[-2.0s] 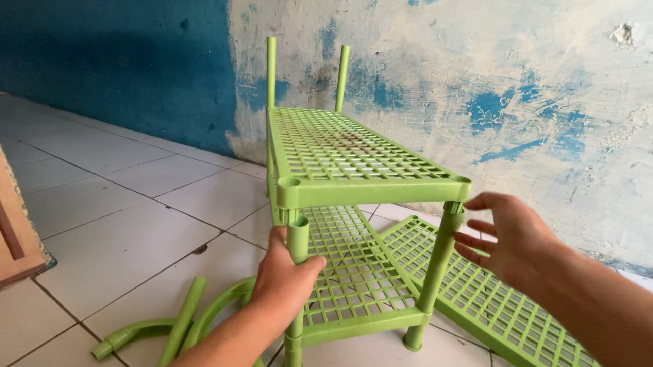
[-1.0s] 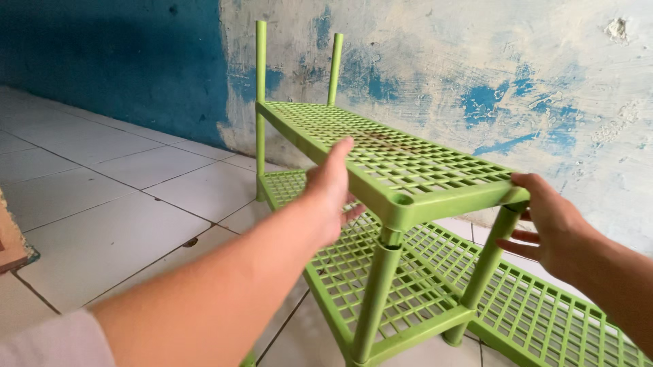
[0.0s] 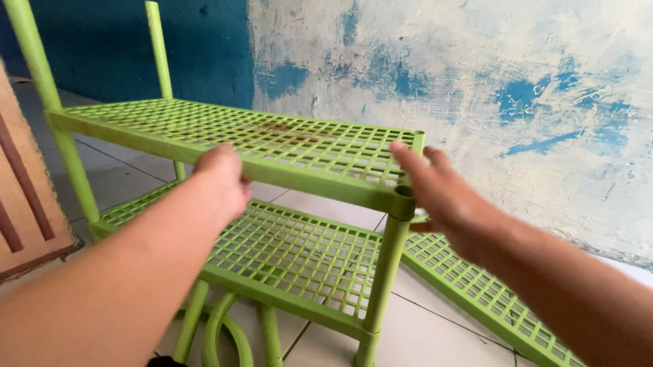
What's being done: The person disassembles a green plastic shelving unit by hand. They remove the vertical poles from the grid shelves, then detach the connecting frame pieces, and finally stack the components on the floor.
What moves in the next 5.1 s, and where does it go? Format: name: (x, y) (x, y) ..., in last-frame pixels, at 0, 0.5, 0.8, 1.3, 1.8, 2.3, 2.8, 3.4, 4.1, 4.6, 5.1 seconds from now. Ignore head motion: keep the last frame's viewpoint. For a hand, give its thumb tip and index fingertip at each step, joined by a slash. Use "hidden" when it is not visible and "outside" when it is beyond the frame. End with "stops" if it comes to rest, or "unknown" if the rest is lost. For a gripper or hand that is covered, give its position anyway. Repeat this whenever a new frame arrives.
green plastic rack base with legs: (260, 250) (254, 226) (230, 227) (243, 223) (278, 194) (308, 216) (341, 221) (371, 251) (390, 272) (387, 270) (388, 276)
stained green grid shelf: (250, 138) (222, 127) (216, 128) (244, 125) (309, 99) (360, 87) (353, 85) (385, 136) (419, 166) (387, 179) (408, 164)
green plastic pole: (158, 51) (63, 51) (54, 53) (72, 60) (158, 31) (216, 22) (249, 16) (330, 62) (374, 92) (363, 91) (373, 98)
green plastic pole: (33, 51) outside outside (23, 75) (176, 34) (347, 24) (446, 17) (552, 74) (593, 107) stops
left hand: (229, 144)/(234, 156) (189, 138)/(192, 144) (115, 137)/(131, 139) (98, 198)/(24, 214) (197, 109)/(177, 95) (345, 82)/(331, 105) (252, 103)/(233, 120) (345, 149)/(315, 148) (392, 205)/(339, 170) (387, 205)/(351, 163) (390, 201)/(361, 168)
right hand: (399, 150)/(405, 163) (391, 151)/(415, 124) (358, 174)/(373, 135) (349, 196)/(348, 198) (293, 219)/(292, 216) (300, 137)/(300, 134) (391, 119)/(410, 160) (465, 196)/(478, 222) (337, 111)/(352, 109) (319, 118)/(360, 127) (331, 108)/(350, 129)

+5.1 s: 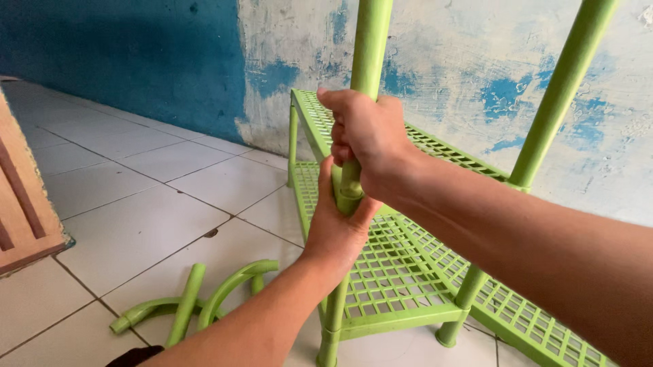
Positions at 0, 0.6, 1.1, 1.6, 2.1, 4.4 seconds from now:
green plastic rack base with legs: (377, 260) (384, 253) (356, 246) stops
stained green grid shelf: (398, 153) (379, 145) stops
green plastic pole: (365, 82) (382, 65) (283, 67) (266, 293) (268, 321) hidden
green plastic pole: (186, 304) (186, 304) (186, 304) (179, 294) (154, 291) hidden
green plastic pole: (257, 285) (257, 285) (257, 285) (257, 285) (244, 326) hidden
curved green plastic tube: (221, 291) (221, 291) (221, 291) (221, 291) (139, 286) hidden
curved green plastic tube: (175, 304) (175, 304) (175, 304) (175, 304) (195, 312) (214, 310)
left hand: (382, 182)/(353, 152) (369, 175)/(312, 141) (298, 151)/(286, 152) (234, 316)/(204, 277) (181, 299)/(163, 271) (308, 295)/(308, 278)
right hand: (324, 90)/(343, 111) (344, 66)/(360, 94) (244, 81)/(259, 108) (251, 286)/(269, 295) (249, 328)/(274, 301) outside

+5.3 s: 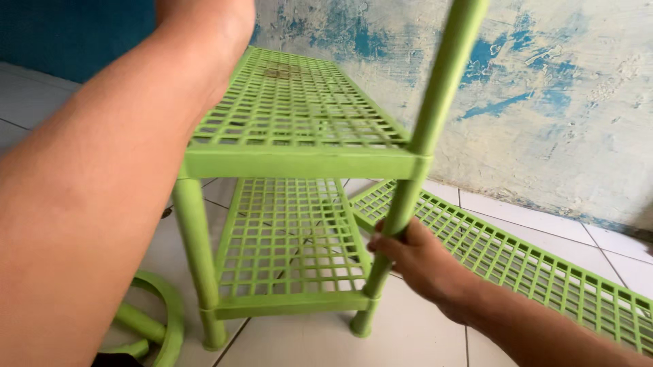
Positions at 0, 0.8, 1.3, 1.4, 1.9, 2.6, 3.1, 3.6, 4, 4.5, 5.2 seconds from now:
green plastic rack base with legs: (291, 234) (252, 236) (296, 247) (306, 238) stops
stained green grid shelf: (296, 107) (273, 101) (304, 96) (307, 93) (313, 98) (305, 85) (305, 79) (309, 86) (307, 83) stops
green plastic pole: hidden (346, 243) (414, 341) (406, 357) (128, 335) hidden hidden hidden hidden hidden hidden
green plastic pole: (447, 73) (479, 36) (479, 36) (479, 36) (479, 36) (480, 19) (478, 10) (478, 23) (478, 12) (488, 2) outside
left hand: (275, 29)/(277, 27) (318, 171)/(295, 118) (381, 157)/(337, 112) (393, 132)/(354, 103) (247, 51)/(244, 34) (407, 158)/(374, 104) (401, 177)/(380, 122) (402, 180)/(380, 125) (402, 179)/(382, 123) (404, 176)/(382, 120) (420, 167)/(384, 112)
right hand: (383, 242)/(379, 236) (360, 273)/(356, 265) (452, 359)/(450, 360) (457, 364)/(454, 364) (190, 334)/(202, 325) (448, 28)/(465, 30) (417, 28)/(453, 47) (420, 52)/(446, 77) (430, 40)/(435, 76) (429, 18)/(466, 63) outside/(491, 2)

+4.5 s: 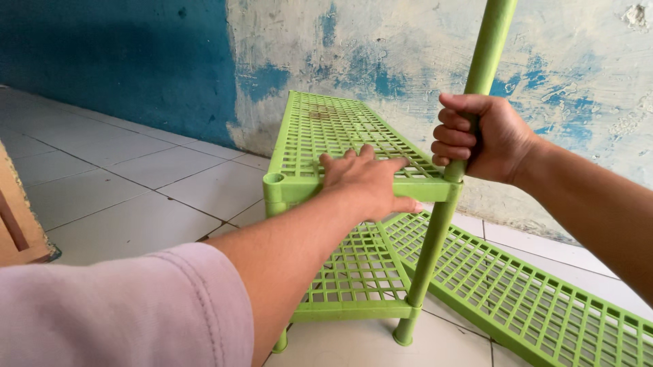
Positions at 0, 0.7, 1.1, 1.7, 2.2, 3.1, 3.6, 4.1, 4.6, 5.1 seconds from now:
green plastic rack base with legs: (347, 260) (347, 260) (347, 260) (347, 260) (337, 262) (348, 259) (349, 242) (357, 260) (344, 270) (311, 251)
stained green grid shelf: (337, 138) (337, 140) (335, 147) (335, 147) (335, 147) (344, 147) (374, 109) (349, 141) (338, 145) (301, 133)
green plastic pole: (479, 87) (494, 62) (276, 100) (154, 339) hidden hidden hidden (179, 351) stops
left hand: (420, 213)/(400, 164) (434, 206)/(401, 157) (321, 207)/(300, 198) (248, 282)/(220, 274) (319, 221)/(308, 208) (317, 237)/(299, 218) (308, 238)/(293, 224) (280, 124)/(301, 151) (264, 138)/(271, 150) (244, 129)/(258, 138)
right hand: (436, 86)/(469, 120) (455, 54)/(485, 77) (256, 170)/(277, 186) (297, 231)/(287, 246) (394, 244)/(356, 229) (428, 147)/(397, 167) (446, 102)/(447, 118) (432, 177)/(397, 205) (461, 217)/(452, 228) (412, 210)/(413, 186)

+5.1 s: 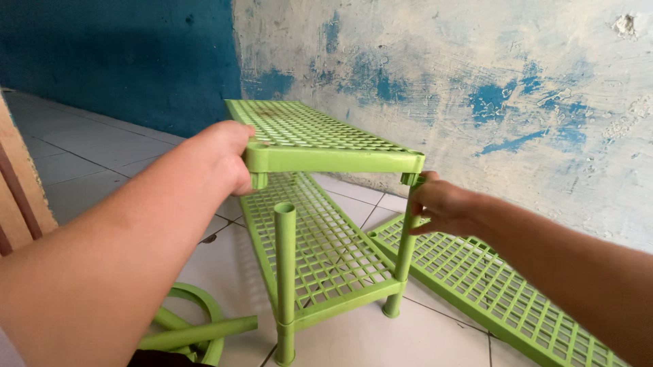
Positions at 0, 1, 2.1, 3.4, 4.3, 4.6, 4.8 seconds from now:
green plastic rack base with legs: (316, 245) (275, 246) (262, 211) (249, 186) (320, 237) (345, 253) (339, 247)
stained green grid shelf: (306, 131) (243, 144) (204, 129) (244, 71) (330, 149) (368, 167) (359, 169)
left hand: (253, 128)/(266, 137) (245, 146)/(243, 160) (264, 132)/(273, 139) (152, 24)/(138, 15) (377, 186)/(384, 179) (344, 223)/(313, 205) (325, 213)/(313, 208)
right hand: (414, 206)/(415, 183) (396, 168)/(388, 184) (326, 166)/(325, 166) (369, 112)/(367, 142) (414, 139)/(413, 146) (468, 168)/(472, 180) (426, 211)/(434, 221)

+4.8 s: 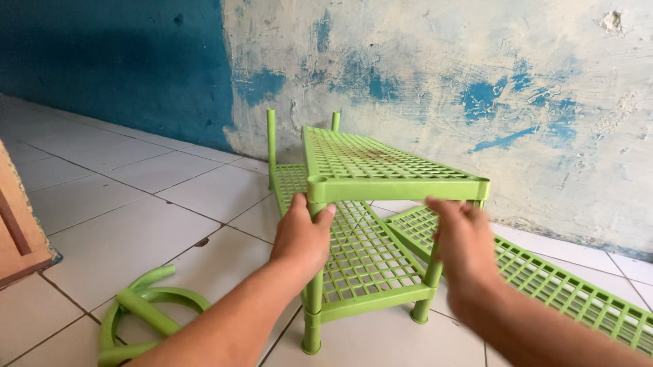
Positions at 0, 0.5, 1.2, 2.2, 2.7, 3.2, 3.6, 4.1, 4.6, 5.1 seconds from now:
green plastic rack base with legs: (347, 245) (361, 252) (319, 221) (373, 196) stops
stained green grid shelf: (372, 163) (381, 160) (428, 80) (565, 280) (518, 269) (470, 220) (467, 250) (467, 246) (465, 241) (465, 237)
green grid shelf: (520, 280) (520, 280) (520, 280) (520, 280) (547, 260) (490, 251) stops
left hand: (332, 211)/(318, 206) (339, 216)/(327, 208) (271, 197)/(255, 188) (514, 269)/(504, 279) (472, 262)/(468, 273) (448, 240)/(441, 245) (453, 268)/(443, 272) (449, 257)/(442, 259) (444, 257)/(435, 261) (440, 248)/(433, 253)
right hand: (434, 205)/(442, 215) (392, 152)/(387, 158) (529, 114)/(524, 121) outside outside (641, 286)/(631, 289) (639, 314)/(626, 313) (628, 303)/(617, 304) (616, 292)/(605, 294) (615, 284)/(613, 281)

